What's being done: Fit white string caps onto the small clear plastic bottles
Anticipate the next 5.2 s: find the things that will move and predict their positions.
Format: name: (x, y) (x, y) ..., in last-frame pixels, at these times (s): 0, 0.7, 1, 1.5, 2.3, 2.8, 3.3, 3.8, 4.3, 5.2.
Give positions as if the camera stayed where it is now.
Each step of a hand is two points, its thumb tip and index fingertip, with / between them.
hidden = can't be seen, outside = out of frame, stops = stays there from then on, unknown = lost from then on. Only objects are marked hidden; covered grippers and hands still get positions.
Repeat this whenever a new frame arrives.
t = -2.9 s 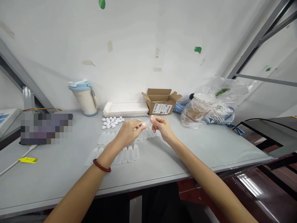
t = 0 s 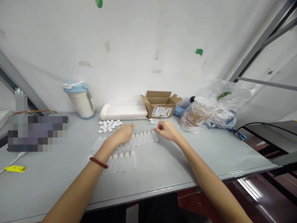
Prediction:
small clear plastic bottle: (155, 136) (155, 136) (155, 135) (156, 133) (146, 126) (146, 131) stops
white string cap: (132, 126) (133, 128) (133, 128) (133, 130) (142, 121) (143, 126) (143, 127) (140, 126) (140, 126) (140, 128)
left hand: (125, 133)/(134, 126) (128, 130)/(134, 130) (128, 129)/(134, 129) (131, 131)/(136, 129) (137, 124)/(142, 119) (144, 128)/(146, 124) (145, 128)/(144, 127) (144, 128)/(141, 127) (143, 127)/(142, 125) (141, 126)/(134, 136)
right hand: (158, 128)/(159, 130) (156, 134)/(160, 135) (155, 135)/(160, 137) (157, 131)/(161, 133) (145, 130)/(146, 129) (142, 136)/(143, 136) (144, 134)/(141, 135) (146, 130)/(149, 128) (148, 126)/(150, 128) (147, 127)/(150, 129)

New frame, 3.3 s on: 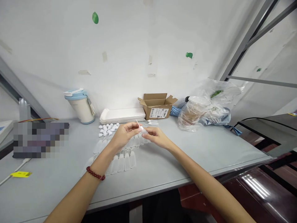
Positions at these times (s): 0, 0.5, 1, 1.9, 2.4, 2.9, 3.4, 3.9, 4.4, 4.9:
left hand: (143, 128)/(142, 128) (141, 129)/(139, 128) (141, 128)/(140, 127) (139, 127)/(133, 137) (141, 130)/(140, 133) (142, 130)/(137, 139) (143, 130)/(142, 136) (144, 132)/(143, 139) (142, 128)/(141, 138) (143, 133)/(141, 138)
right hand: (142, 135)/(140, 136) (144, 130)/(147, 129) (146, 127)/(147, 129) (145, 128)/(148, 129) (146, 126)/(149, 129) (146, 126)/(149, 128) (148, 124)/(150, 128) (149, 123)/(149, 129) (147, 128)/(145, 128) (147, 126)/(148, 131)

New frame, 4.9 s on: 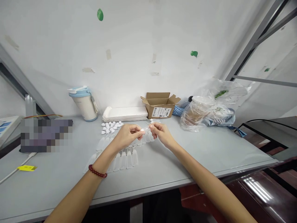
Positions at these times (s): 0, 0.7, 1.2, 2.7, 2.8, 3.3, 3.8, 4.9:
small clear plastic bottle: (147, 130) (147, 131) (156, 122) (157, 124) (157, 124) hidden hidden hidden
white string cap: (142, 131) (142, 132) (150, 123) (151, 124) (151, 124) hidden hidden hidden
small clear plastic bottle: hidden hidden (151, 137) (152, 136) (152, 136) (149, 129) stops
left hand: (145, 132)/(143, 136) (144, 129)/(142, 139) (120, 123)/(121, 125) (137, 128)/(136, 128) (141, 130)/(140, 130) stops
right hand: (150, 125)/(150, 130) (149, 126)/(149, 129) (154, 123)/(154, 122) (151, 136)/(155, 136) (152, 136)/(156, 137) (149, 131)/(149, 131) (148, 134)/(144, 133) (150, 125)/(151, 131)

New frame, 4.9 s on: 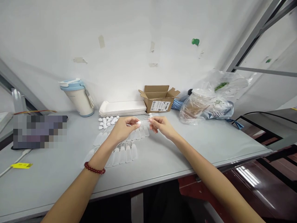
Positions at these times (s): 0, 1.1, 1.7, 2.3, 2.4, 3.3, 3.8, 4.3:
small clear plastic bottle: (146, 123) (146, 124) (146, 122) (151, 117) (151, 117) (147, 118) (146, 122) (146, 123)
white string cap: (139, 123) (139, 124) (140, 126) (154, 143) (152, 140) (140, 117) (139, 122) (140, 124)
left hand: (142, 125)/(141, 124) (144, 124)/(141, 129) (143, 120)/(142, 128) (152, 144)/(156, 141) (154, 148)/(160, 148) (142, 116)/(140, 116) (142, 120)/(140, 122) (143, 120)/(142, 123)
right hand: (149, 119)/(150, 126) (149, 118)/(154, 127) (151, 115)/(154, 125) (155, 111)/(157, 120) (154, 112)/(156, 120) (153, 115)/(151, 122) (150, 116)/(152, 124) (150, 116)/(152, 125)

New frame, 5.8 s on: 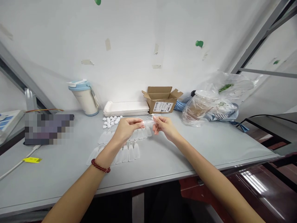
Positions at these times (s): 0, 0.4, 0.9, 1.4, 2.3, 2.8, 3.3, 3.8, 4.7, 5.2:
left hand: (147, 123)/(144, 122) (146, 120)/(145, 120) (146, 121)/(145, 123) (146, 121)/(144, 122) (148, 124)/(146, 124) (146, 121)/(142, 131) (148, 124)/(147, 127) (147, 120)/(144, 129) (147, 121)/(144, 132) (149, 124)/(144, 134)
right hand: (153, 116)/(155, 125) (153, 115)/(156, 125) (152, 117)/(153, 124) (148, 123)/(148, 126) (152, 118)/(155, 130) (152, 118)/(153, 129) (152, 117)/(153, 128) (151, 120)/(150, 124) (150, 121)/(150, 125) (150, 122)/(152, 128)

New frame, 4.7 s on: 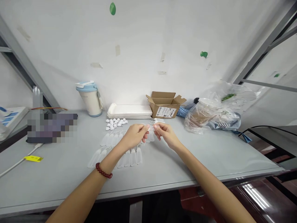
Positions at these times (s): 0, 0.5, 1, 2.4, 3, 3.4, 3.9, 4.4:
small clear plastic bottle: (152, 129) (152, 130) (155, 130) (161, 125) (161, 125) (161, 125) (161, 125) hidden
white string cap: (148, 128) (148, 130) (150, 130) (156, 125) (156, 124) (156, 124) (156, 124) hidden
small clear plastic bottle: hidden hidden hidden (151, 136) (151, 135) (152, 135) (147, 129) (149, 129)
white string cap: hidden hidden hidden (111, 126) (126, 122) (137, 123) (142, 124) (145, 125)
left hand: (151, 125)/(148, 136) (153, 129)/(147, 138) (152, 132)/(146, 139) (108, 128)/(109, 128) (123, 121)/(121, 120) (138, 125)/(139, 123) (143, 123)/(143, 123) (148, 126)/(146, 125)
right hand: (154, 126)/(153, 130) (154, 127)/(155, 133) (153, 127)/(159, 134) (164, 127)/(160, 124) (151, 135)/(154, 136) (153, 133)/(158, 136) (148, 131)/(148, 136) (152, 127)/(150, 131)

